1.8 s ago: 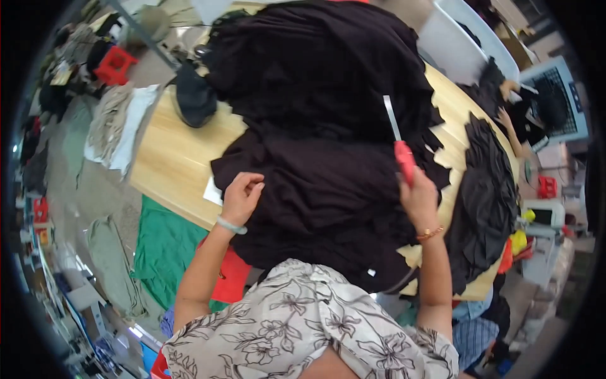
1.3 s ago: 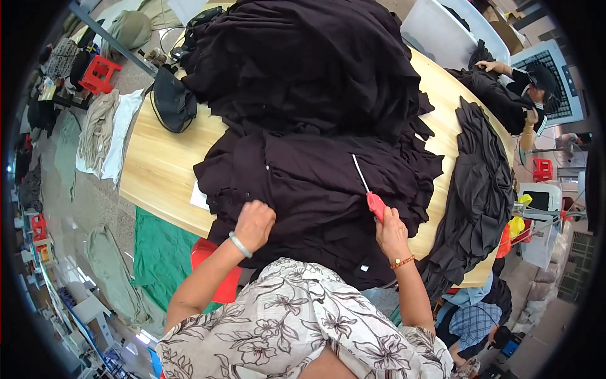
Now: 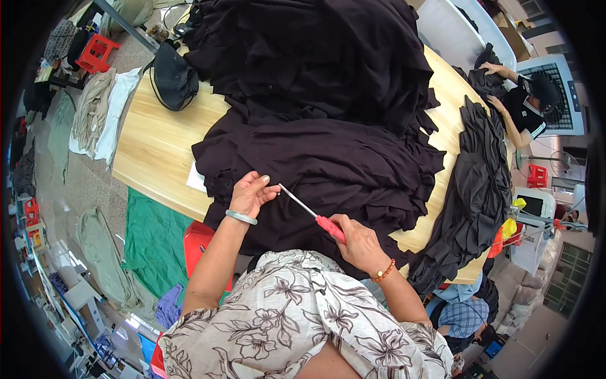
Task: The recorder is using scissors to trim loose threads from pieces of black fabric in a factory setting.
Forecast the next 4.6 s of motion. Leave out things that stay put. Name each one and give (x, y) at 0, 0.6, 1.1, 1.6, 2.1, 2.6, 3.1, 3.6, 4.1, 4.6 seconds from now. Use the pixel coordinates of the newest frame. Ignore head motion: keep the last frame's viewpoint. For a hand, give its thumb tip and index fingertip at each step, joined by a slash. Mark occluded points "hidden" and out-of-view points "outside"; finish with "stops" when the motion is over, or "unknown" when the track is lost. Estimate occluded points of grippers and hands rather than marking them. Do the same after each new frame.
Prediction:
red air blow gun with metal nozzle: (328, 226) (302, 193) (334, 210) (335, 220) (330, 234) (300, 218) (297, 207) (332, 243) (329, 242) (321, 247)
left hand: (264, 174)/(261, 176) (249, 150)/(253, 155) (279, 201)/(273, 200) (270, 202)/(270, 198) (268, 202)/(266, 197) (287, 215)/(290, 211) (268, 224)/(265, 219) (260, 216)/(258, 211) (263, 219)/(261, 214) (243, 205)/(240, 201)
right hand: (334, 236)/(335, 220) (310, 207)/(315, 198) (339, 223)/(340, 211) (341, 230)/(340, 216) (339, 244)/(339, 231) (305, 231)/(295, 201) (303, 217)/(301, 200) (337, 254)/(337, 238) (335, 254)/(337, 238) (333, 257)/(325, 241)

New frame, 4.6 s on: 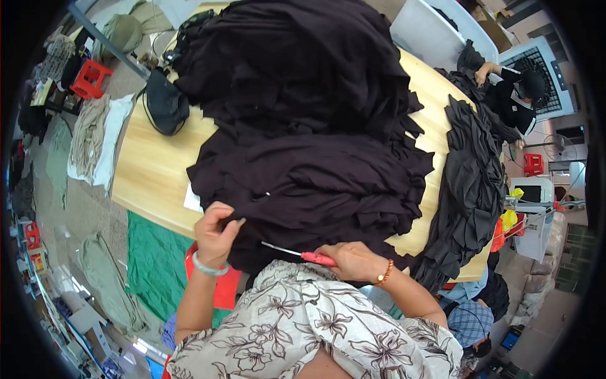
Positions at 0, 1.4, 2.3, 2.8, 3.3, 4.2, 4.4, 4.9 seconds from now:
red air blow gun with metal nozzle: (315, 258) (356, 222) (362, 153) (323, 165) (299, 132) (373, 189) (377, 183) (371, 209)
black garment: (312, 189) (302, 143) (307, 131) (307, 133) (303, 124) (325, 156) (338, 148) (334, 150)
black garment: hidden (303, 214) (303, 214) (312, 219) (326, 217) (338, 231) (332, 211) (332, 211)
left hand: (237, 221)/(232, 217) (281, 197)/(267, 197) (282, 148)/(286, 123) (297, 200)/(288, 190) (294, 221)/(290, 212) (308, 229)/(298, 208) (303, 203)/(288, 183) (282, 130)/(285, 127)
right hand: (329, 266)/(319, 252) (365, 230)/(354, 215) (375, 155)/(366, 140) (332, 173)/(321, 160) (313, 140)/(310, 139) (373, 202)/(378, 186) (380, 195)/(377, 179) (382, 208)/(380, 209)

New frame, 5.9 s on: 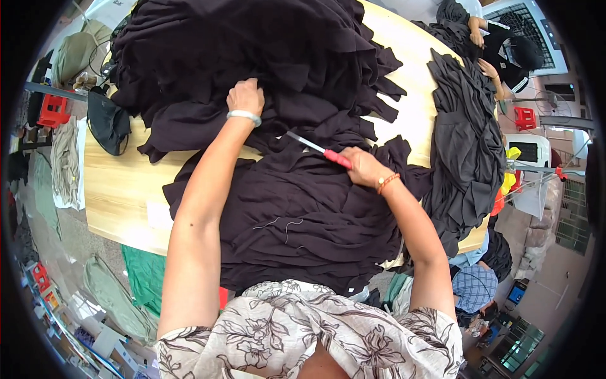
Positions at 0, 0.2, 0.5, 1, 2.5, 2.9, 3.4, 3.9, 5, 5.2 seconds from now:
red air blow gun with metal nozzle: (335, 158) (349, 154) (368, 153) (357, 163) (359, 210) (374, 225) (346, 262) (322, 252) (321, 249) (318, 249)
black garment: (265, 114) (270, 124) (252, 129) stops
black garment: (294, 213) (294, 213) (294, 213) (289, 213) (286, 191) (298, 203) stops
left hand: (257, 89)/(252, 86) (273, 133)/(274, 105) (261, 206)/(255, 195) (245, 191)/(243, 184) (206, 145)/(203, 150) (265, 240)/(264, 224) (268, 218)/(264, 225) (263, 217)/(262, 222) (242, 200)/(247, 204) (240, 201)/(245, 203)
right hand: (349, 167)/(337, 158) (361, 165)/(350, 147) (372, 167)/(367, 153) (368, 173)/(361, 155) (347, 230)/(361, 209) (380, 239)/(386, 229) (356, 268)/(354, 255) (327, 264)/(329, 250) (324, 261)/(327, 245) (322, 261)/(325, 246)

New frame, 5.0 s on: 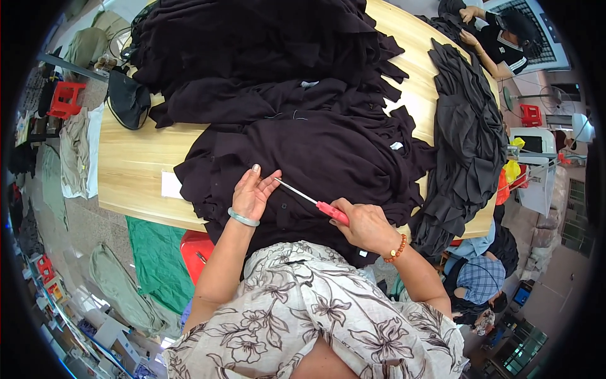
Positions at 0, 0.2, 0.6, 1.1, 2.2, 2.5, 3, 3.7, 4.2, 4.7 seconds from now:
red air blow gun with metal nozzle: (330, 211) (328, 212) (345, 216) (358, 232) (336, 185) (352, 198) (364, 240) (357, 241) (329, 229) (416, 89)
black garment: (308, 166) (306, 166) (314, 170) (317, 174) (316, 172) (312, 173) (311, 174) (309, 173) (312, 179) (254, 40)
left hand: (256, 167)/(260, 169) (253, 167)/(258, 170) (287, 214)/(281, 206) (290, 212)/(289, 206) (295, 221)/(293, 216) (291, 222)/(290, 217) (282, 215)/(280, 211) (280, 216)/(278, 211) (217, 259)/(193, 248) (75, 50)/(74, 46)
right hand: (334, 223)/(336, 208) (332, 224)/(334, 209) (349, 225)/(347, 210) (364, 240)/(360, 225) (330, 199)/(334, 190) (347, 210)/(347, 194) (367, 247)/(365, 232) (361, 251)/(364, 237) (332, 230)/(334, 219) (424, 96)/(421, 75)

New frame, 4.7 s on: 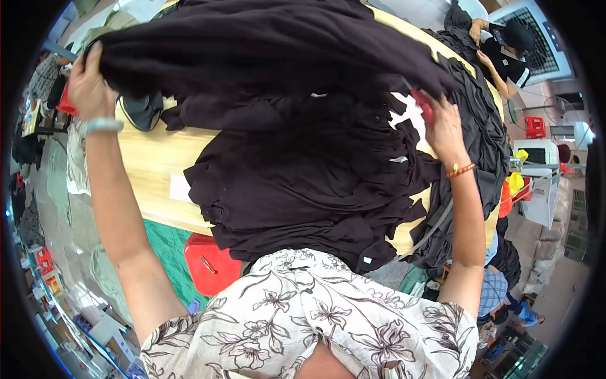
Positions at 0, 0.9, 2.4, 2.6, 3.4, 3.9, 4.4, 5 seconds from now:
red air blow gun with metal nozzle: (422, 104) (312, 231) (289, 234) (289, 237) (375, 188) (371, 180) (368, 185) (381, 240)
black garment: (270, 52) (282, 95) stops
black garment: (308, 180) (300, 181) (296, 183) (293, 184) (301, 183) (320, 184) (323, 184) (330, 185)
left hand: (96, 46)/(96, 42) (229, 193)/(227, 191) (232, 218)/(235, 217) (229, 217)/(233, 216) (292, 248)/(290, 206) (318, 207)/(326, 201) (327, 218)/(327, 210) (299, 200)/(299, 195)
right hand: (430, 112)/(427, 91) (325, 236)/(318, 222) (302, 244)/(302, 232) (300, 245)/(301, 233) (347, 208)/(344, 189) (360, 195)/(359, 175) (360, 198)/(360, 178) (377, 251)/(383, 236)

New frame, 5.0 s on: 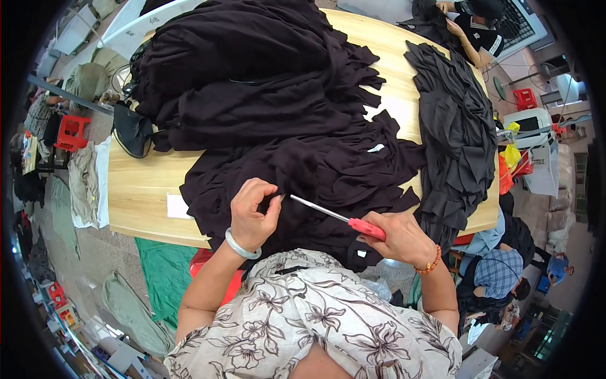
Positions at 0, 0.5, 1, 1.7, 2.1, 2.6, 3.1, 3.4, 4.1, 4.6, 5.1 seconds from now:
red air blow gun with metal nozzle: (365, 227) (347, 215) (324, 189) (348, 227) (344, 233) (373, 158) (395, 82) (364, 123) (351, 190) (321, 185) (426, 130)
black garment: (303, 180) (311, 172) (299, 180) (300, 181) (297, 183) (252, 223) (205, 49) (239, 96) stops
black garment: hidden hidden hidden hidden hidden hidden (285, 184) (285, 184) (285, 184) (271, 188) (272, 159)
left hand: (276, 198)/(273, 193) (292, 208)/(291, 202) (283, 219)/(280, 213) (270, 206)/(265, 202) (262, 203)/(258, 200) unknown
right hand: (362, 239)/(366, 224) (340, 227)/(331, 192) (318, 199)/(318, 186) (349, 239)/(353, 225) (350, 243)/(348, 228) (301, 234)/(297, 224) (395, 93)/(399, 72) (364, 133)/(374, 129) (345, 206)/(354, 198) (317, 214)/(327, 187) (413, 153)/(409, 128)

